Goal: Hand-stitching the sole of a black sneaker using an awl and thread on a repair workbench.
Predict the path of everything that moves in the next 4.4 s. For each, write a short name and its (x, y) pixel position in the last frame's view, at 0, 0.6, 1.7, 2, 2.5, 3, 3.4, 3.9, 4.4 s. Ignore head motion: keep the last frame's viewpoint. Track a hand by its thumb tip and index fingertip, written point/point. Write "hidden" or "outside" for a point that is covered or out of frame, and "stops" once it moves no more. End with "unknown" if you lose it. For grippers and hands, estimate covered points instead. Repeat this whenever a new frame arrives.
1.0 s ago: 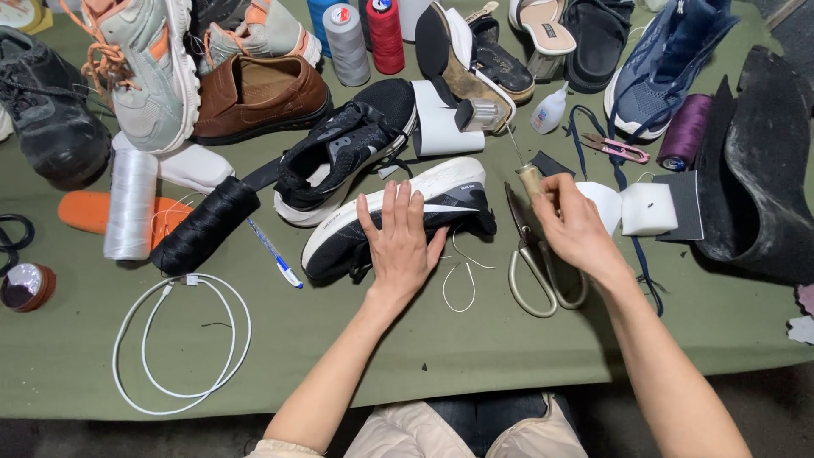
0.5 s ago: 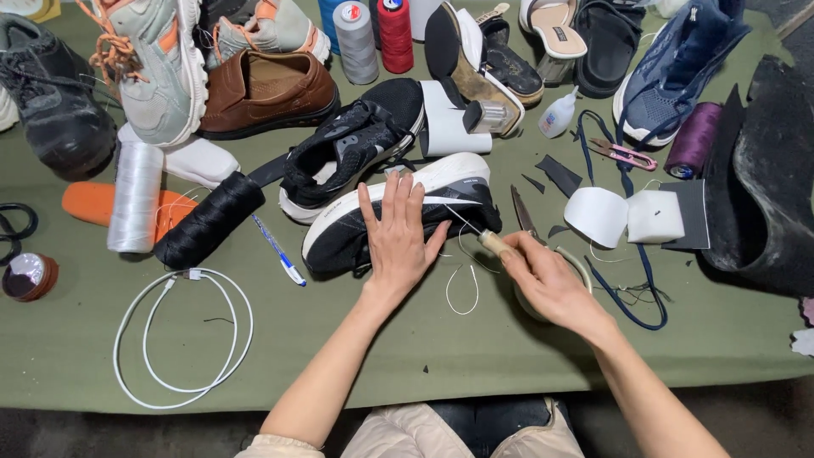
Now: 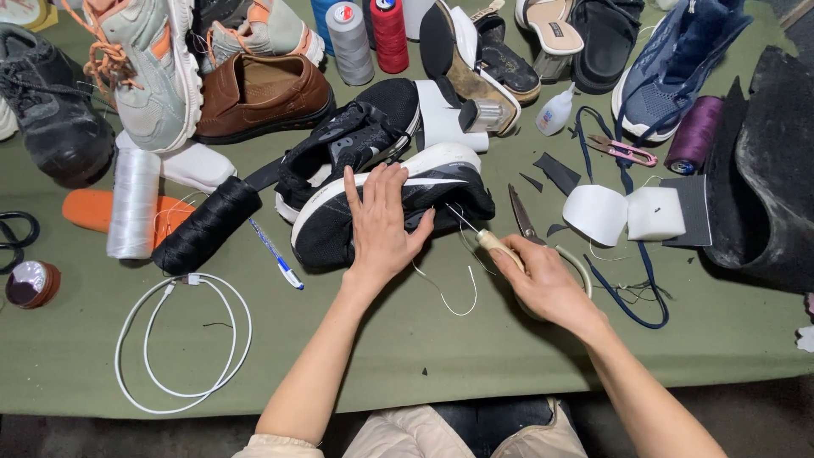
black sneaker with white sole: (392, 210) (390, 212) (422, 231) (422, 226) (428, 224) (429, 234) (422, 235) (421, 228) (420, 228)
awl with wooden handle: (490, 242) (498, 201) (508, 180) (509, 176) (513, 174) (508, 180) (473, 174) (456, 168) (460, 167)
left hand: (431, 209)/(407, 174) (414, 211)/(405, 176) (445, 223)/(444, 224) (449, 215)/(446, 216) (470, 219)/(465, 221) (466, 240)/(460, 237) (455, 236)/(451, 236) (464, 245)/(460, 244) (451, 243)/(456, 222)
right hand: (497, 253)/(493, 261) (485, 217)/(501, 179) (506, 208)/(516, 197) (506, 202)/(515, 193) (509, 198)/(514, 191) (500, 210)/(515, 182) (475, 213)/(482, 191) (462, 190)/(468, 176) (462, 192)/(468, 173)

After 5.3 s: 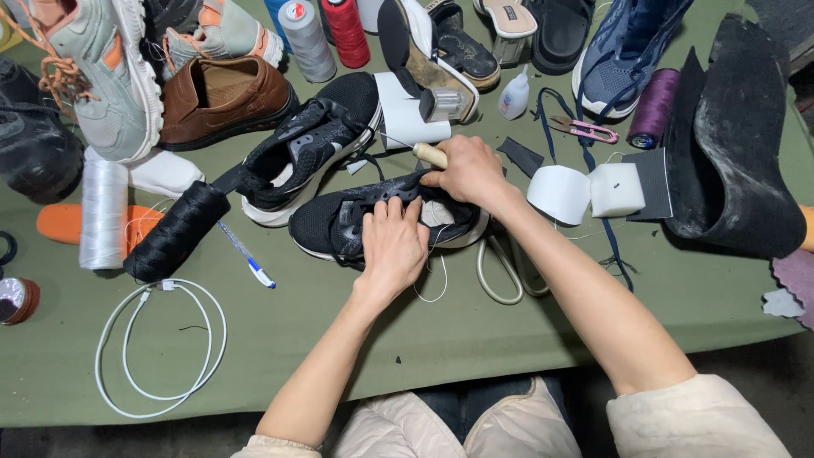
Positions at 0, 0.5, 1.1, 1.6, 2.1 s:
awl with wooden handle: (427, 153) (444, 192) (448, 202) (443, 200) (442, 198)
right hand: (425, 181)/(435, 168) (453, 208)/(440, 167) (474, 204)/(464, 186) (453, 199)/(454, 197) (453, 200)/(461, 202)

